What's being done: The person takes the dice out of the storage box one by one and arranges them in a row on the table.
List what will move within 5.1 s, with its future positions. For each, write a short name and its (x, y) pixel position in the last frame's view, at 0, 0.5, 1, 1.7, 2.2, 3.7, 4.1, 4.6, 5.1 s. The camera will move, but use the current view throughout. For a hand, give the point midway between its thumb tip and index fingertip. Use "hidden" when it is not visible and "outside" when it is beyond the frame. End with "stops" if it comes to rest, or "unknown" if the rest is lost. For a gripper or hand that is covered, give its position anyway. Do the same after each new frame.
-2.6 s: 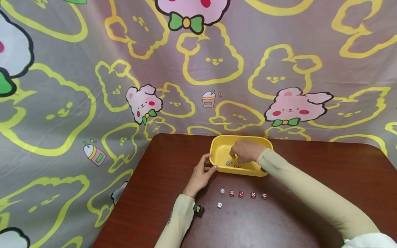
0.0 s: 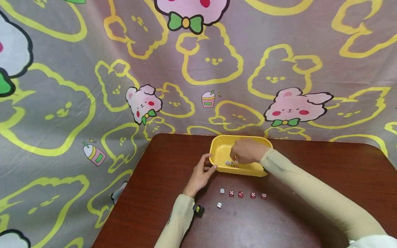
white die: (236, 162) (235, 164) (233, 174) (232, 187) (230, 199) (230, 207) stops
right hand: (236, 161) (233, 166) (233, 175) (233, 188) (231, 200) (231, 209) (231, 208) (232, 191) (229, 179)

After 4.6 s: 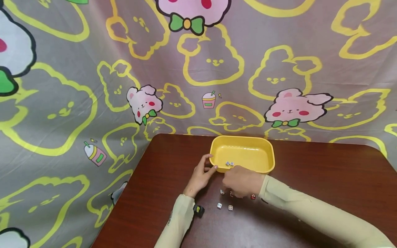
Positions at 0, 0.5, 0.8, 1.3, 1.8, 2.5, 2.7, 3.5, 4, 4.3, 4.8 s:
right hand: (232, 192) (230, 179) (230, 174) (231, 166) (233, 160) (232, 160) (232, 162) (232, 166) (232, 166) (232, 165) (232, 163)

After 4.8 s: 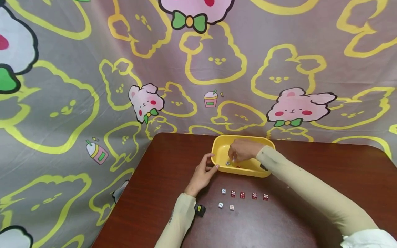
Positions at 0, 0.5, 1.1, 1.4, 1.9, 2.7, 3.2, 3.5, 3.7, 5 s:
white die: (234, 161) (235, 162) (237, 164) (239, 166) (239, 174) (242, 191) (242, 201) (242, 204) (242, 205) (242, 207)
right hand: (233, 162) (235, 165) (236, 167) (238, 168) (239, 177) (242, 194) (243, 203) (244, 206) (244, 207) (243, 210)

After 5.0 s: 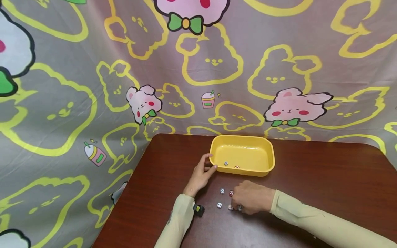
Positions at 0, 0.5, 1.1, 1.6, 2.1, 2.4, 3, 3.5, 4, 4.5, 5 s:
right hand: (241, 210) (241, 203) (239, 186) (236, 179) (234, 167) (232, 163) (229, 159) (226, 161) (226, 162) (225, 164) (229, 163)

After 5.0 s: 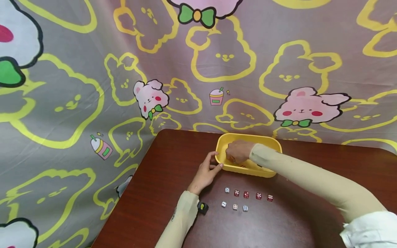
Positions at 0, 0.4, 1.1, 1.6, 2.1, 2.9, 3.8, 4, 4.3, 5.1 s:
white die: hidden hidden (243, 162) (250, 168) (256, 180) (257, 200) (259, 211) stops
right hand: (236, 162) (237, 161) (242, 162) (249, 170) (256, 181) (258, 201) (260, 212) (260, 212) (261, 212) (261, 204)

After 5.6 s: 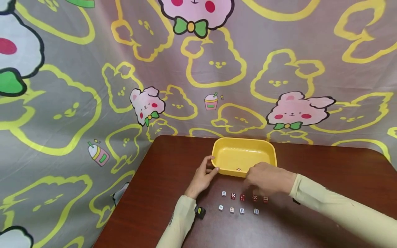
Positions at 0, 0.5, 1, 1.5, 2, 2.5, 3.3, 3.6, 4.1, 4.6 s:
right hand: (250, 192) (250, 179) (248, 169) (243, 167) (239, 168) (238, 169) (239, 169) (240, 169) (240, 168) (242, 165)

